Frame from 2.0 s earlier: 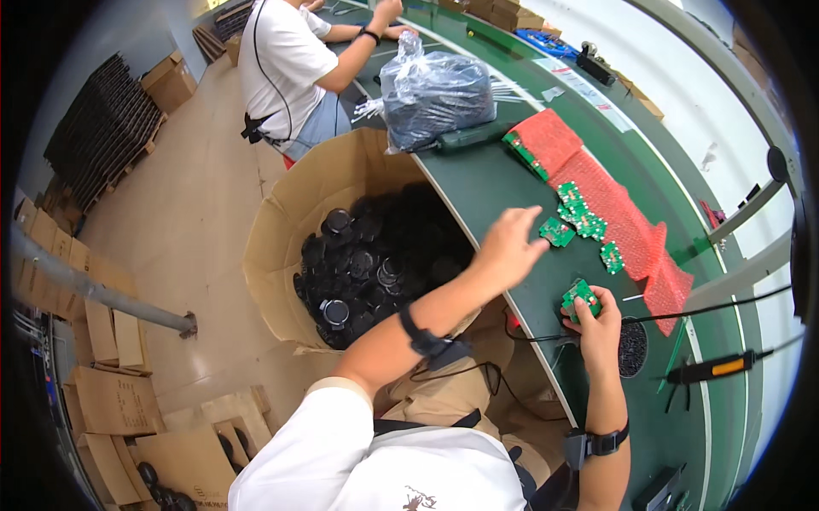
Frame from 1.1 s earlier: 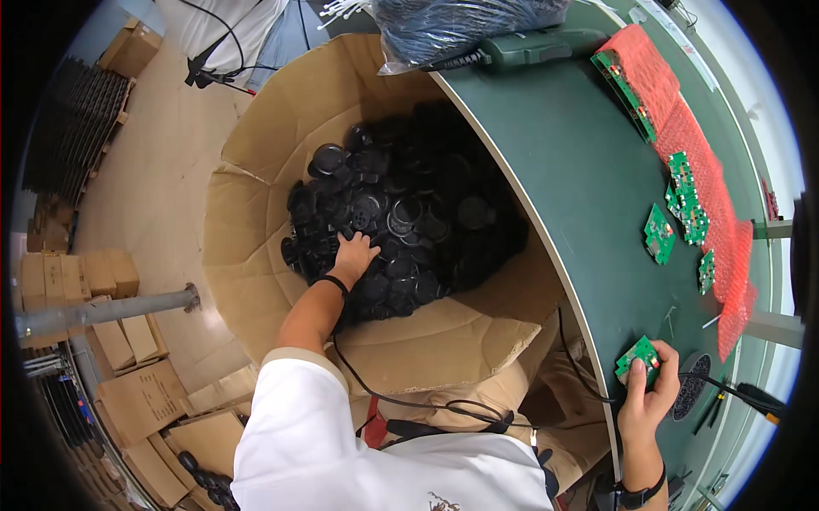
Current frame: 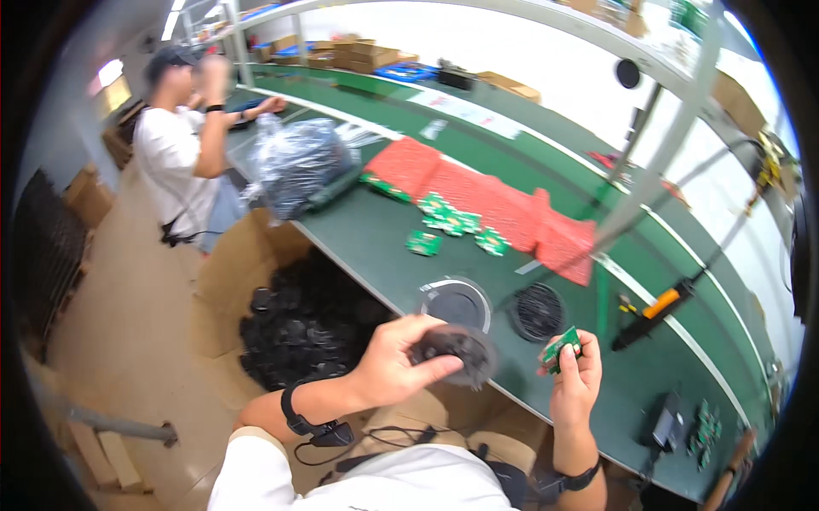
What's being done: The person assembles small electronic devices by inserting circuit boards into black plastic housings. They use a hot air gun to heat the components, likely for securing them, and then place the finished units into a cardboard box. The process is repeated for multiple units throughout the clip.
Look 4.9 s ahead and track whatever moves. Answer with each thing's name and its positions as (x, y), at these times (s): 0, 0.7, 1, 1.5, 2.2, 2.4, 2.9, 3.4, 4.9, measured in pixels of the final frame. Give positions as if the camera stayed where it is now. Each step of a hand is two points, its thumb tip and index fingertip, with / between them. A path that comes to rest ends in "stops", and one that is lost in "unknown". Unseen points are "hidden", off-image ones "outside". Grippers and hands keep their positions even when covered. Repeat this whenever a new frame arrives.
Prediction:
green circuit board: (559, 349) (626, 402) (593, 401) (575, 394) (557, 397) (559, 397) hidden hidden (553, 398)
round black plastic housing: (454, 354) (597, 362) (553, 376) (548, 398) (558, 393) (559, 395) (564, 400) (566, 403) (553, 395)
round black plastic housing: (463, 358) (619, 354) (616, 339) stops
round black plastic housing: (456, 307) (592, 330) (591, 322) stops
left hand: (453, 363)/(454, 332) (600, 362)/(598, 344) (546, 392)/(555, 351) (528, 429)/(541, 369) (533, 425)/(557, 380) (535, 417)/(564, 389) (555, 406)/(566, 385) (559, 406)/(567, 387) (533, 435)/(552, 397)
right hand: (564, 344)/(562, 334) (627, 402)/(634, 393) (597, 404)/(606, 393) (580, 400)/(589, 387) (562, 403)/(569, 393) (562, 409)/(573, 391) (565, 408)/(572, 390) (565, 409)/(571, 392) (552, 407)/(566, 390)

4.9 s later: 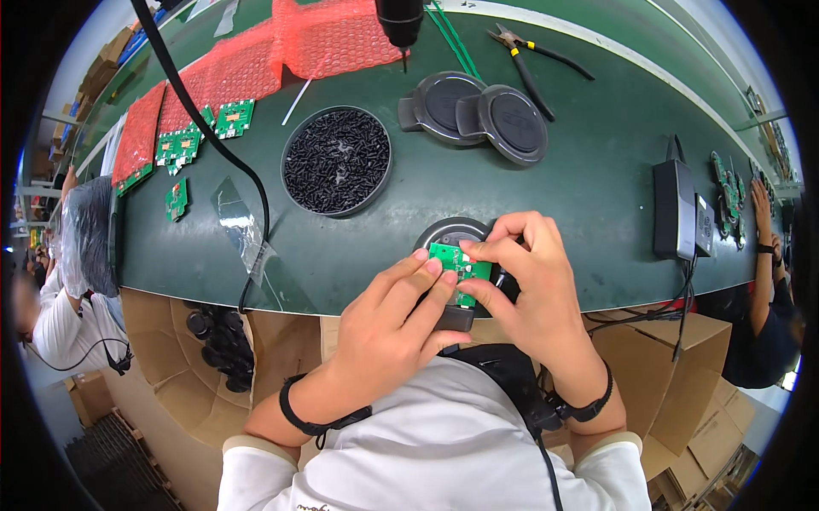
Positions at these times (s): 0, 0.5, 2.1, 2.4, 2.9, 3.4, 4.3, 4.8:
black and orange electric screwdriver: (399, 15) (399, 15) (647, 161) (629, 171) (640, 184) (618, 174) (601, 163) (575, 194)
left hand: (463, 340)/(453, 275) (458, 335)/(452, 273) (438, 255)/(444, 240) (438, 258)/(446, 238) (442, 261)/(446, 243) (450, 265)/(451, 231) (457, 267)/(452, 226) (457, 266)/(448, 227)
right hand: (469, 283)/(474, 248) (470, 284)/(475, 249) (464, 226)/(512, 130) (432, 232)/(486, 152) (438, 247)/(499, 160) (417, 216)/(472, 148) (394, 212)/(451, 161) (380, 245)/(438, 204)

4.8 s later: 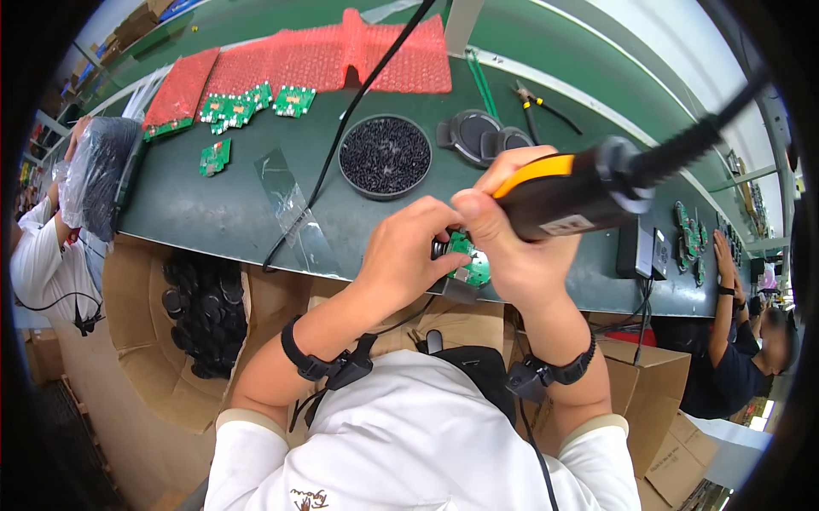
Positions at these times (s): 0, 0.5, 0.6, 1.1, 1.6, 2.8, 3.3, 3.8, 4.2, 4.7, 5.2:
green circuit board: (468, 259) (467, 253) (465, 256) (467, 258) (467, 256) (697, 296) hidden hidden hidden hidden hidden
green circuit board: (215, 157) (215, 157) (215, 157) (215, 157) (215, 157) (215, 157) (200, 163) (413, 243) (401, 238) (448, 261) (476, 252)
round black plastic housing: (467, 259) (465, 255) (465, 254) (465, 258) (467, 251) (697, 297) hidden hidden hidden hidden hidden
round black plastic housing: (512, 143) (512, 143) (512, 143) (512, 143) (512, 143) (512, 143) (512, 143) (539, 140) (520, 249) (478, 258) (476, 254)
black and orange electric screwdriver: (563, 194) (576, 114) (573, 132) (555, 151) (566, 127) (464, 43) stops
left hand: (464, 257)/(463, 223) (454, 266)/(463, 226) (455, 268)/(462, 228) (455, 271)/(462, 230) (456, 267)/(463, 229) (400, 268)/(407, 255) (234, 166)/(202, 148) (433, 265)/(412, 213) (410, 263)/(402, 208) (445, 286)/(447, 217) (445, 300)/(460, 228)
right hand: (451, 199)/(491, 180) (518, 111)/(529, 91) (501, 137)/(512, 116) (470, 156)/(490, 152) (480, 146)/(499, 113) (700, 299)/(695, 301) (693, 231)/(697, 223) (540, 174)/(541, 147) (529, 242)/(526, 218) (469, 239)/(470, 215) (479, 249)/(481, 229)

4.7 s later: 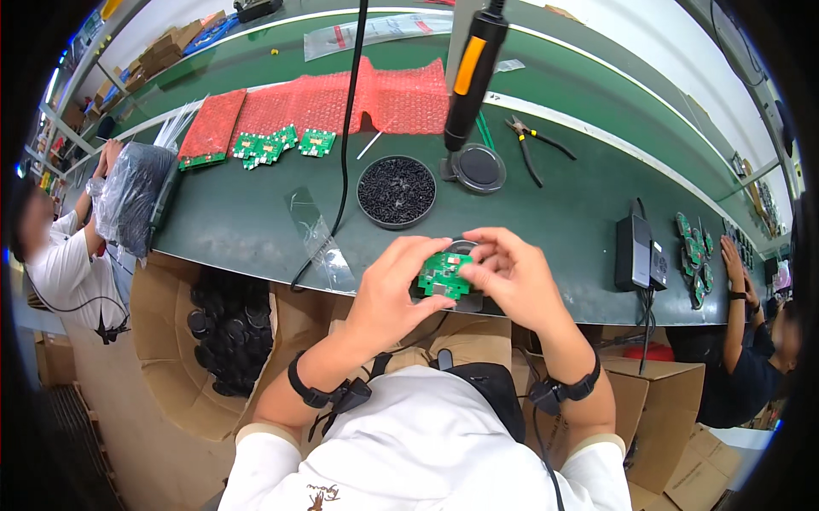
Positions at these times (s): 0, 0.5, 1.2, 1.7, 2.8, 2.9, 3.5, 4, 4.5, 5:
green circuit board: (444, 275) (471, 270) hidden hidden (458, 255) (460, 265) stops
round black plastic housing: (463, 268) (466, 273) (469, 282) (471, 285) (461, 261) (461, 266) stops
black and orange electric screwdriver: (473, 77) (473, 77) (473, 77) (473, 77) (473, 77) (473, 77) (473, 77) (473, 77) (550, 126) (544, 128)
left hand: (450, 303)/(448, 242) (452, 317)/(461, 252) (461, 295)/(463, 267) (462, 294)/(464, 267) (445, 282)/(460, 259) (448, 293)/(458, 265) (454, 321)/(456, 278) (435, 279)/(439, 253) (390, 188)/(387, 187) (412, 228)/(418, 218)
right hand: (469, 261)/(471, 240) (482, 271)/(483, 253) (483, 290)/(480, 264) (481, 290)/(477, 265) (489, 279)/(473, 258) (491, 285)/(471, 263) (469, 280)/(472, 257) (500, 217)/(523, 198) (496, 145)/(488, 122) (466, 134)/(472, 126)

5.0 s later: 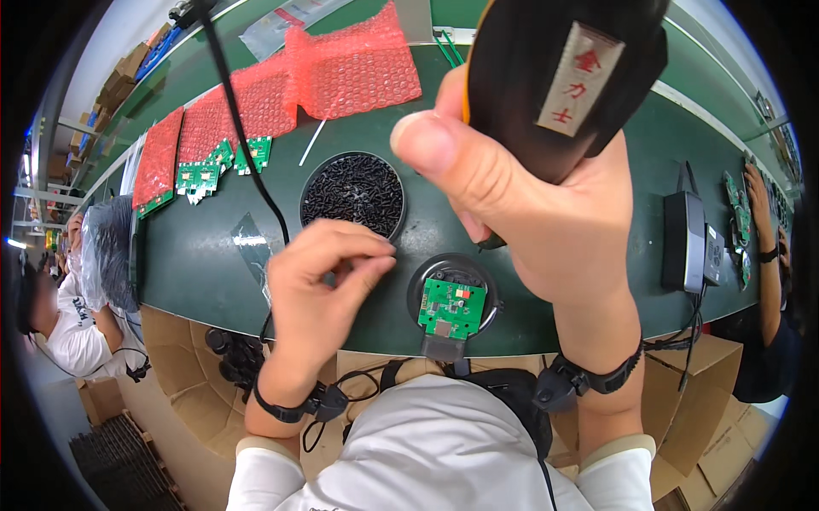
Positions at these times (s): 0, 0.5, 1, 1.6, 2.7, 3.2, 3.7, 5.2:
green circuit board: (452, 308) (452, 308) (452, 308) (453, 309) (455, 305) (450, 304) (481, 389) hidden
round black plastic housing: (452, 299) (452, 299) (452, 299) (454, 306) (455, 303) (451, 299) (492, 358) hidden
black and orange electric screwdriver: (563, 83) (535, 188) (534, 300) (496, 359) (405, 328) (481, 274) (541, 45) (541, 45)
left hand: (380, 256)/(384, 245) (415, 286)/(418, 267) (419, 295)/(422, 274) (446, 297)/(443, 267) (449, 300)/(444, 266) (450, 338)/(453, 259) (479, 413)/(490, 381) (222, 221)/(209, 226)
right hand: (385, 147)/(410, 113) (349, 189)/(374, 143) (382, 218)/(396, 165) (363, 260)/(398, 211) (350, 260)/(385, 240) (383, 222)/(403, 167) (531, 370)/(552, 293) (728, 266)/(729, 258)

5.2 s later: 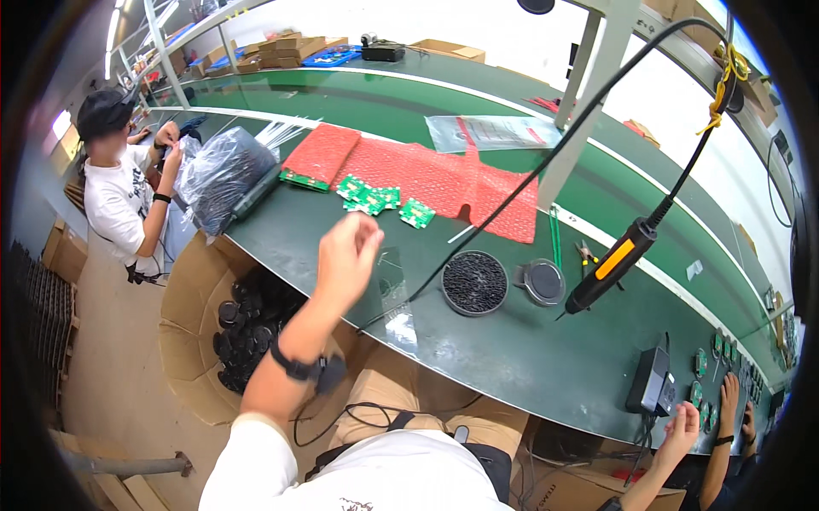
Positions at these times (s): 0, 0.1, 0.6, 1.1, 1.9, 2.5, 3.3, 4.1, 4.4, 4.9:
round black plastic housing: (543, 281) (543, 281) (543, 281) (543, 281) (543, 281) (526, 309) (502, 354) (512, 367) (518, 364) (510, 370)
green circuit board: hidden hidden hidden (398, 293) (561, 345) (559, 325) (555, 382) (536, 376) (522, 375) (523, 365)
green circuit board: hidden hidden hidden (378, 247) (375, 250) (372, 219) stops
left hand: (381, 237)/(370, 233) (366, 210)/(349, 189) (357, 203)/(340, 168) (382, 253)/(375, 230) (386, 256)/(379, 236) (508, 332)/(528, 309) (469, 387)/(487, 342) (492, 399)/(507, 368) (502, 381)/(519, 360) (496, 407)/(521, 339)
right hand: (680, 409)/(683, 404) (656, 401)/(657, 397) (507, 370)/(506, 366) (451, 352)/(462, 326) (558, 343)/(551, 348) (561, 322)/(560, 326) (547, 384)/(562, 362) (548, 378)/(554, 365) (537, 380)/(543, 370) (536, 363)/(536, 352)

